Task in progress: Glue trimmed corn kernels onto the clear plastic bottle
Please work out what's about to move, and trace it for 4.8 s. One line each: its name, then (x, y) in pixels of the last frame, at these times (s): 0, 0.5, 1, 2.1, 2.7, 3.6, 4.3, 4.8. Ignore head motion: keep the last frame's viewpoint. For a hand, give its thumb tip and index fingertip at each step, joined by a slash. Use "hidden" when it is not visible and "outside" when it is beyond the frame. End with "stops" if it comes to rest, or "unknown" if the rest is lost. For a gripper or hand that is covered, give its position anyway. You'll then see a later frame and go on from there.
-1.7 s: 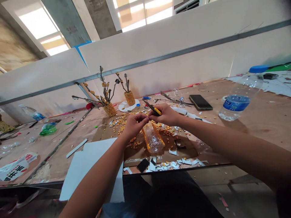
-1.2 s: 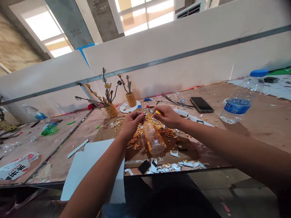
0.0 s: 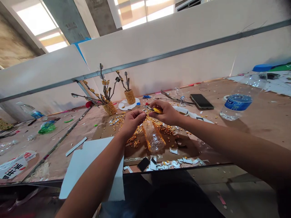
yellow and black utility knife: (156, 110) (156, 111) (156, 123) (155, 125) (155, 119) (155, 114) stops
left hand: (147, 114)/(145, 117) (152, 120)/(149, 119) (149, 126)/(148, 123) (149, 125)/(147, 123) (148, 124)/(148, 122) (131, 132)/(132, 131) (131, 135)/(132, 135) (130, 135)/(130, 135)
right hand: (147, 113)/(151, 110) (151, 118)/(155, 119) (156, 134)/(157, 133) (157, 137)/(158, 134) (154, 131)/(157, 127) (150, 121)/(156, 120) stops

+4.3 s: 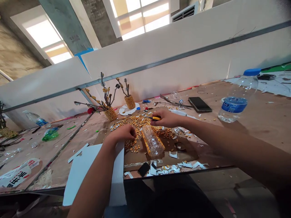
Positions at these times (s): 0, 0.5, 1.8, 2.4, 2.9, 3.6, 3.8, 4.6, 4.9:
yellow and black utility knife: (155, 118) (155, 118) (151, 128) (152, 119) (152, 120) (156, 110) (155, 115) (158, 93) (174, 91)
left hand: (132, 140)/(133, 140) (131, 140)/(132, 139) (146, 125)/(145, 126) (144, 121)/(142, 121) (142, 121)/(140, 122) (143, 121)/(141, 122) (146, 123)/(145, 124) (145, 120)/(145, 123) (145, 120)/(145, 123)
right hand: (150, 125)/(156, 124) (150, 125)/(156, 124) (149, 127)/(146, 126) (143, 122)/(155, 123) (143, 123)/(154, 124) (145, 114)/(154, 115) (144, 121)/(148, 120) (147, 97)/(154, 102) (163, 87)/(167, 91)

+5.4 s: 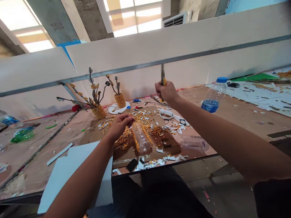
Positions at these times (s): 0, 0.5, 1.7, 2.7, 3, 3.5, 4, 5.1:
yellow and black utility knife: (163, 82) (152, 102) (148, 120) (149, 125) (147, 127) (146, 128) (149, 114) (160, 124)
cut clear plastic bottle partly covered in corn kernels: (141, 139) (141, 139) (140, 139) (140, 137) (140, 138) (140, 138) (140, 137) (137, 133)
left hand: (134, 117)/(134, 121) (135, 119)/(135, 124) (138, 126)/(137, 127) (137, 125)/(137, 125) (138, 125)/(137, 125) (138, 125)/(137, 125) (138, 124)/(138, 124) (134, 121)/(136, 122)
right hand: (152, 83)/(157, 87) (141, 106)/(147, 110) (146, 131)/(145, 130) (147, 136)/(146, 135) (145, 138)/(146, 136) (145, 138)/(146, 135) (145, 121)/(148, 122) (161, 127)/(160, 128)

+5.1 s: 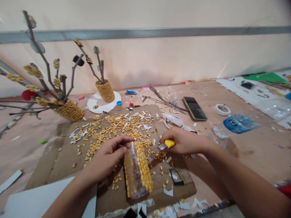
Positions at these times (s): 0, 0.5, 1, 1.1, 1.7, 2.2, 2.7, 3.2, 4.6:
yellow and black utility knife: (168, 144) (163, 147) (168, 139) (165, 147) (160, 153) (155, 165) (154, 165) (172, 141) (163, 164)
cut clear plastic bottle partly covered in corn kernels: (137, 170) (139, 172) (139, 172) (141, 173) (146, 195) (146, 195) (146, 195) (146, 195) (142, 174)
left hand: (131, 147)/(134, 142) (134, 152)/(134, 142) (134, 151)/(133, 141) (133, 150)/(134, 140) (149, 163)/(148, 161) (146, 180)/(141, 167) (148, 183)/(141, 171) (142, 183)/(138, 175) (140, 157)/(135, 144)
right hand: (169, 151)/(168, 152) (166, 153)/(167, 154) (164, 151)/(165, 150) (158, 159)/(159, 155) (145, 170)/(149, 161) (150, 181)/(153, 162) (150, 180)/(154, 162) (157, 148)/(164, 145) (160, 183)/(160, 180)

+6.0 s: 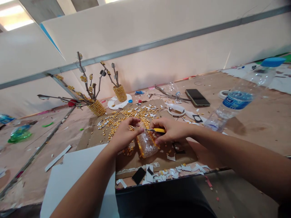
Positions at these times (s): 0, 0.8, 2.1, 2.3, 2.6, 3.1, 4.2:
yellow and black utility knife: (157, 130) (156, 129) (156, 134) (158, 121) (158, 113) (158, 115) (179, 110)
cut clear plastic bottle partly covered in corn kernels: (146, 143) (146, 142) (145, 144) (145, 140) (145, 142) (145, 144) (135, 134)
left hand: (144, 129)/(141, 122) (145, 129)/(143, 122) (145, 129)/(144, 122) (143, 131)/(143, 119) (145, 134)/(144, 119) (147, 136)/(147, 122) (130, 132)/(128, 133)
right hand: (157, 145)/(154, 134) (156, 145)/(154, 135) (154, 146)/(154, 136) (151, 131)/(155, 128) (149, 123)/(149, 123) (149, 129)/(149, 127) (169, 117)/(171, 115)

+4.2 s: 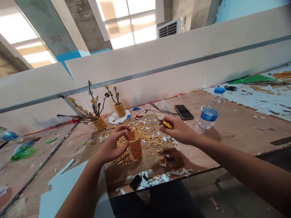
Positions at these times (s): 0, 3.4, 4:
yellow and black utility knife: (166, 124) (193, 142) (182, 146)
right hand: (159, 129)/(161, 128) (187, 145)/(196, 146) (180, 148)/(182, 143)

